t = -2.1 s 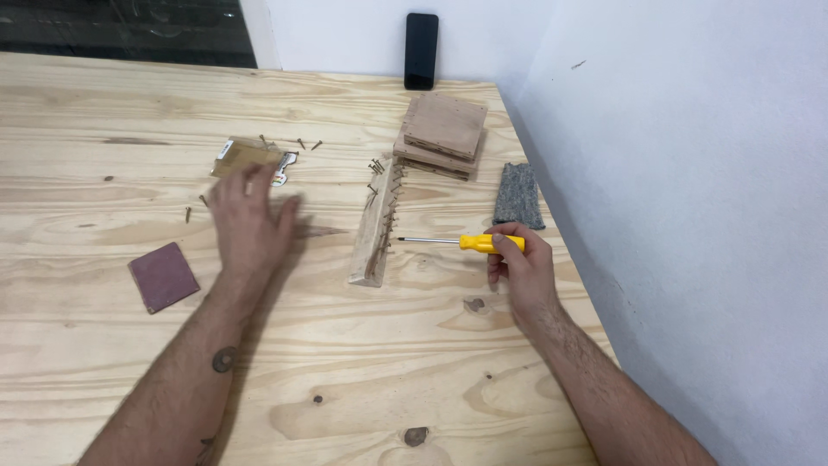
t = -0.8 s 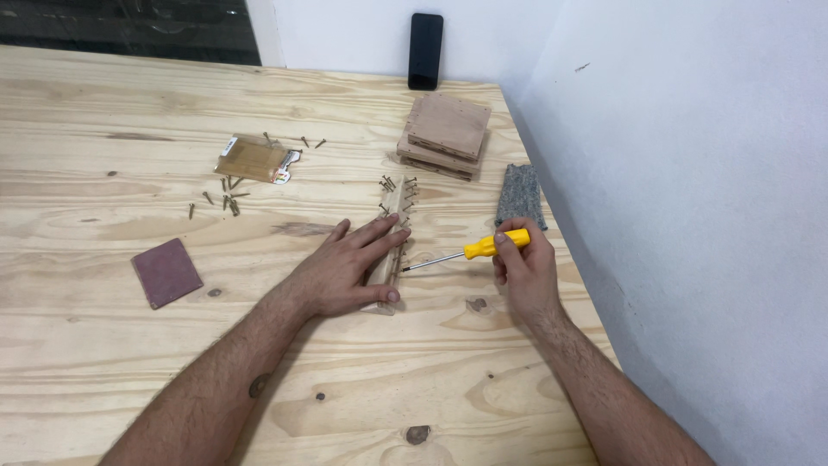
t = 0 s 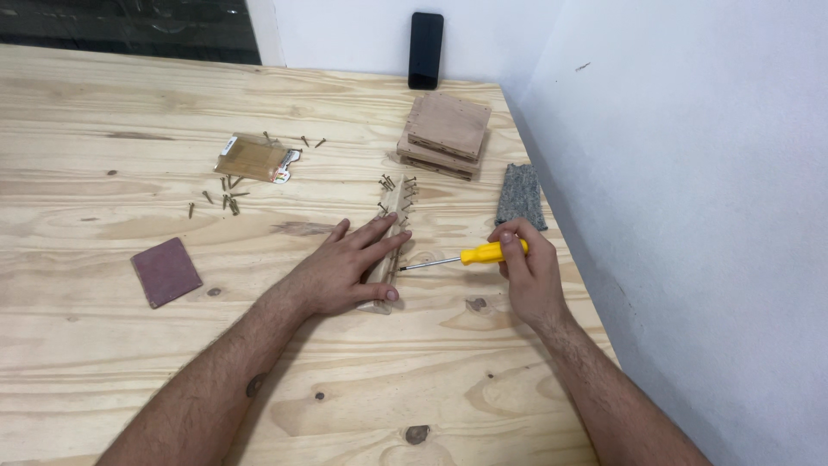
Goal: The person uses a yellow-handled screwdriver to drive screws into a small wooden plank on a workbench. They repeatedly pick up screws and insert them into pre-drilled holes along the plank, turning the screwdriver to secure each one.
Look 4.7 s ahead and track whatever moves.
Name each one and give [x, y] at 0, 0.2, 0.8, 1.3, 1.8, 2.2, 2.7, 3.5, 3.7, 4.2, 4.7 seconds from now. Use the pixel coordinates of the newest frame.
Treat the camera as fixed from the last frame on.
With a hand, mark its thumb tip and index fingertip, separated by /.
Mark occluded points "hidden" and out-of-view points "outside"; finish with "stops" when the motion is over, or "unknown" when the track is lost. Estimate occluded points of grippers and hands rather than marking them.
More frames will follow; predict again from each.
yellow-handled screwdriver: [466, 258] [466, 256] [466, 256] [470, 254] [470, 259] [470, 260] [468, 263] [489, 256] [501, 221] [472, 242] [480, 250]
narrow wooden plank with screws: [389, 246] [388, 246] [389, 245] [389, 246] [389, 246] [390, 246] [388, 238] [385, 234] [381, 244] [381, 244] [399, 261]
left hand: [404, 298]/[409, 235] [404, 299]/[409, 234] [403, 299]/[409, 234] [404, 299]/[409, 235] [404, 298]/[409, 236] [405, 298]/[408, 235] [395, 283]/[400, 262] [392, 271]/[396, 265] [335, 217]/[334, 202] [370, 243]/[367, 211] [409, 292]/[403, 246]
right hand: [505, 231]/[490, 242] [507, 245]/[503, 231] [498, 245]/[493, 242] [507, 234]/[495, 243] [519, 229]/[494, 246] [508, 244]/[498, 240] [509, 257]/[500, 245] [525, 232]/[509, 243] [537, 225]/[520, 231] [515, 230]/[502, 231] [529, 227]/[507, 235]

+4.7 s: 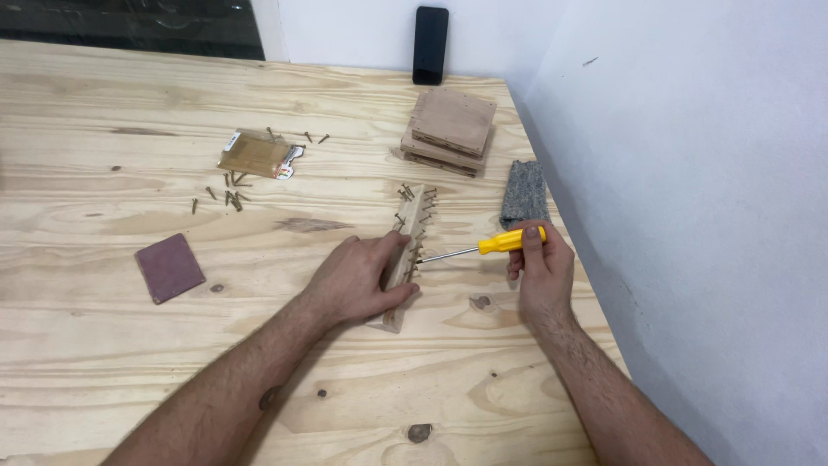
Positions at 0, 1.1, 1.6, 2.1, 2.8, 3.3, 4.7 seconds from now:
left hand: [412, 290]/[407, 243] [417, 292]/[406, 244] [417, 291]/[405, 244] [418, 291]/[406, 244] [418, 291]/[407, 244] [414, 285]/[415, 248] [288, 202]/[273, 173]
right hand: [533, 224]/[511, 232] [538, 220]/[521, 214] [530, 222]/[530, 196] [540, 219]/[532, 199] [534, 227]/[531, 207] [516, 229]/[524, 207] [515, 229]/[519, 211]

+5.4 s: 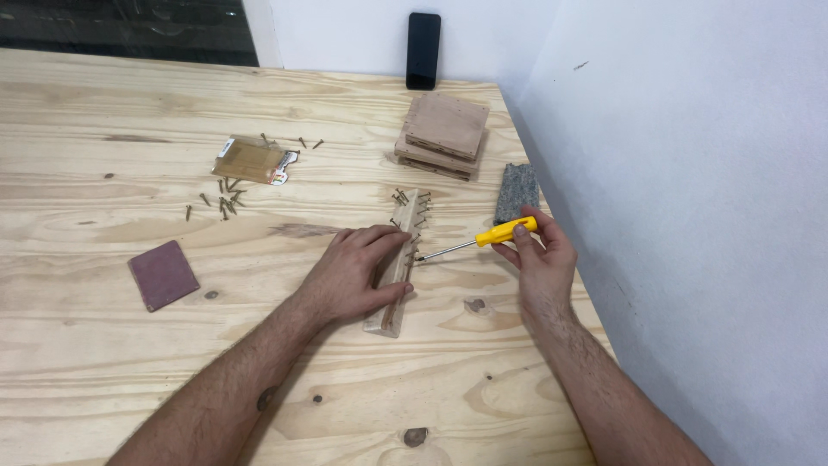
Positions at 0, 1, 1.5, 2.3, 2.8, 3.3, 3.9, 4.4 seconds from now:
left hand: [408, 288]/[409, 239] [390, 294]/[406, 243] stops

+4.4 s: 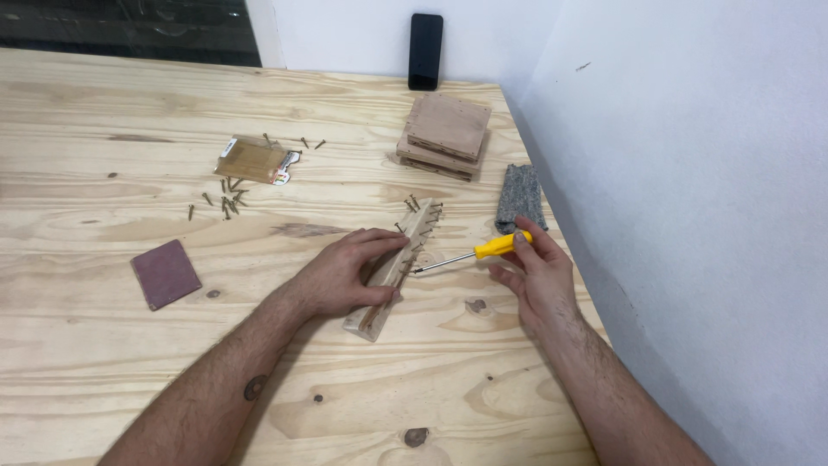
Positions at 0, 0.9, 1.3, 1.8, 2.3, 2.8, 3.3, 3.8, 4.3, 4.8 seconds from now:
brass screw: [411, 272] [408, 272] [338, 240] [257, 201] stops
left hand: [396, 296]/[407, 241] [399, 280]/[401, 281] [286, 211]/[296, 196] [373, 233]/[362, 221] [400, 275]/[392, 242] [396, 275]/[392, 241] [397, 270]/[388, 240] [394, 282]/[395, 237] [395, 297]/[395, 235] [394, 294]/[395, 236]

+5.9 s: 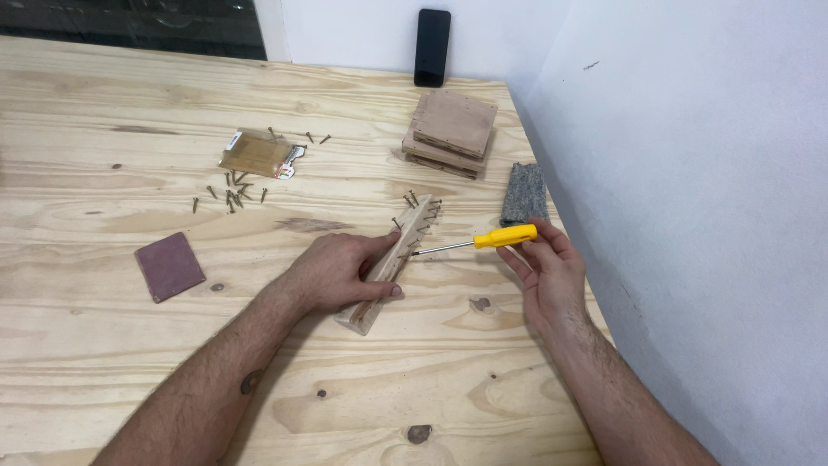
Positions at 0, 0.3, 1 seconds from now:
left hand: [398, 290]/[399, 235] [398, 289]/[400, 234] [397, 267]/[395, 225]

